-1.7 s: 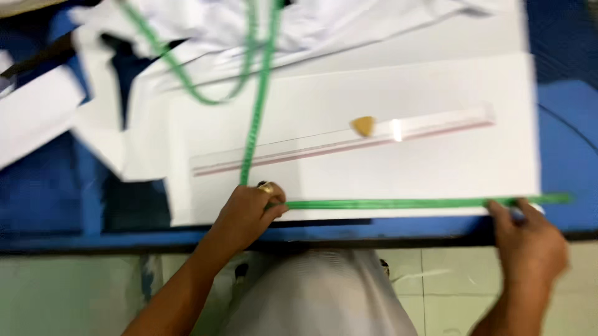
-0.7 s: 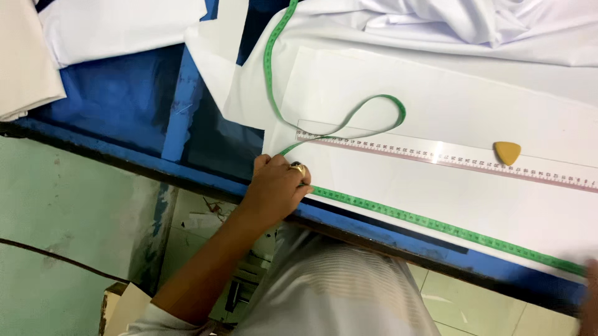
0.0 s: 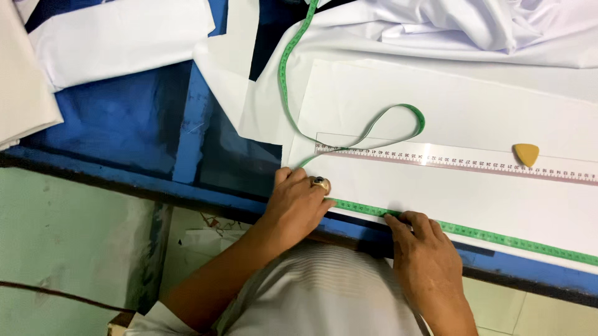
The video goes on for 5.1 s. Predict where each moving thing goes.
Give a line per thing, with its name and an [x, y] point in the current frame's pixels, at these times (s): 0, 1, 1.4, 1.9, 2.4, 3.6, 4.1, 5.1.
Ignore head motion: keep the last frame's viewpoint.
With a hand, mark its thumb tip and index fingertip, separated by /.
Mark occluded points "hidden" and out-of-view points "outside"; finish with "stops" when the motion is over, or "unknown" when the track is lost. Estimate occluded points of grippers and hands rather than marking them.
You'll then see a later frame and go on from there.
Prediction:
green measuring tape: [313, 157] [292, 154] [278, 158] [278, 157] [285, 156] [325, 144] [300, 154] [326, 146]
yellow triangular tailor's chalk: [526, 154] [526, 154] [526, 154] [525, 153] [502, 167] [322, 211] [329, 207] [320, 215]
left hand: [330, 199]/[319, 200] [296, 195]/[294, 197] [293, 212]/[307, 201] [297, 216]/[318, 199] [300, 211]/[321, 200] [305, 225]/[312, 214] [314, 213]/[315, 207] [308, 218]/[304, 214]
right hand: [403, 236]/[389, 215] [399, 234]/[389, 216] [402, 230]/[388, 215] [515, 161]/[534, 156] [494, 170]/[506, 173] [318, 218]/[326, 217] [323, 209]/[332, 211] [314, 220]/[327, 224]

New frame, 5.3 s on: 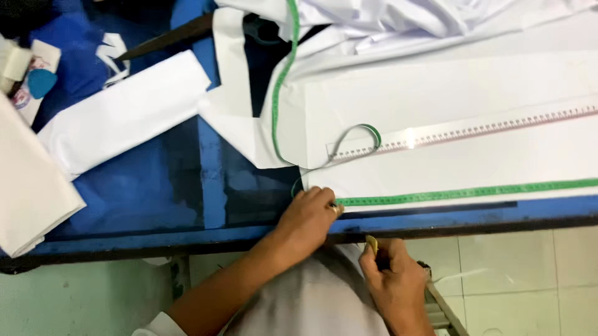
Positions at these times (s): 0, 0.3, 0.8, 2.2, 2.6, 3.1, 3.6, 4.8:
green measuring tape: [313, 170] [318, 167] [110, 89] [151, 83] stops
clear plastic ruler with red edge: [477, 127] [477, 127] [477, 127] [457, 211] [461, 226] [340, 248] [345, 238] [339, 222]
yellow triangular tailor's chalk: [372, 245] [385, 255] [407, 254] [462, 221] [451, 242] [341, 250] [343, 243] [354, 110]
left hand: [336, 214]/[337, 212] [326, 206]/[319, 193] [25, 107]/[23, 107] [365, 285]/[346, 287] [332, 196]/[339, 170] [340, 191]/[345, 152] [340, 210]/[343, 142] [333, 202]/[340, 143]
right hand: [367, 251]/[375, 254] [379, 262]/[385, 264] [400, 256]/[401, 262] [456, 225]/[450, 229] [444, 250]/[448, 253] [336, 259]/[333, 255] [337, 255]/[336, 253] [350, 128]/[359, 119]

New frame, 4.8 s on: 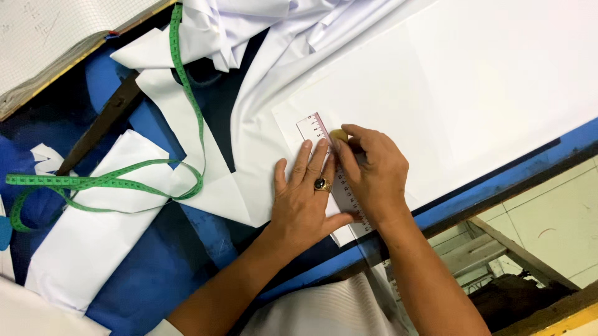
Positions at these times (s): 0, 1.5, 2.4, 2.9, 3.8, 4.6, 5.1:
clear plastic ruler with red edge: [372, 247] [390, 290] [398, 291] [385, 263] [372, 252] [377, 258] [382, 274]
yellow triangular tailor's chalk: [339, 135] [382, 268] [387, 265] [407, 245] [379, 231] [388, 239] [423, 239]
left hand: [353, 219]/[334, 156] [342, 189]/[332, 162] [339, 184]/[332, 160] [337, 183]/[330, 159] [337, 183]/[328, 157] [344, 193]/[329, 160] [343, 192]/[327, 159]
right hand: [339, 140]/[345, 125] [386, 272]/[381, 268] [393, 269]/[388, 266] [413, 250]/[415, 244] [376, 236]/[375, 216] [389, 243]/[386, 231] [425, 246]/[420, 234]

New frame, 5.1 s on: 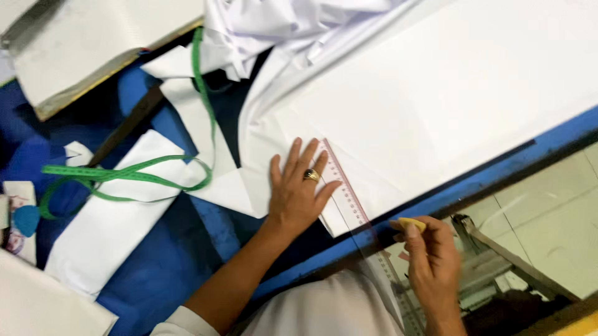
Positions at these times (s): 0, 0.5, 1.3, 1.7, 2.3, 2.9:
yellow triangular tailor's chalk: [411, 224] [392, 232] [390, 230] [392, 230] [392, 219] [332, 137]
right hand: [412, 229]/[409, 221] [394, 237]/[390, 229] [392, 233]/[387, 227] [392, 234]/[387, 226] [393, 224]/[391, 217] [335, 137]/[331, 134]

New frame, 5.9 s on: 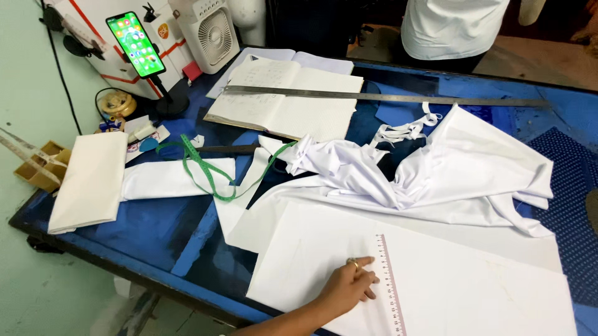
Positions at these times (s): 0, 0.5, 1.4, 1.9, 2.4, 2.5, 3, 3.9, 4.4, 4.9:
clear plastic ruler with red edge: [394, 322] [365, 294] outside outside [458, 260] [448, 223] [414, 328] [439, 334] stops
left hand: [371, 274]/[371, 261] [354, 251]/[355, 248] [398, 296]/[396, 291] [385, 303]/[374, 261] [444, 270]/[451, 248] [427, 247]/[439, 220] [402, 332]/[416, 313] [403, 328]/[407, 305] [394, 327]/[402, 309] [400, 328]/[405, 309]

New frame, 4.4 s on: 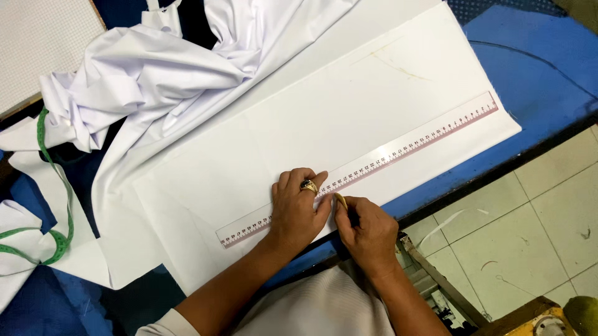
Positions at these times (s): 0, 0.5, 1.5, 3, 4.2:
clear plastic ruler with red edge: [364, 166] [365, 167] [364, 168] [360, 239] [368, 248]
yellow triangular tailor's chalk: [340, 200] [349, 196] [367, 201] [376, 230] [392, 205]
left hand: [329, 196]/[324, 175] [333, 193]/[326, 173] [340, 179]/[340, 166] [331, 174]/[310, 134] [332, 179]/[316, 144]
right hand: [339, 203]/[342, 204] [348, 199]/[351, 199] [363, 205]/[366, 206] [377, 239]/[372, 225] [396, 208]/[389, 205]

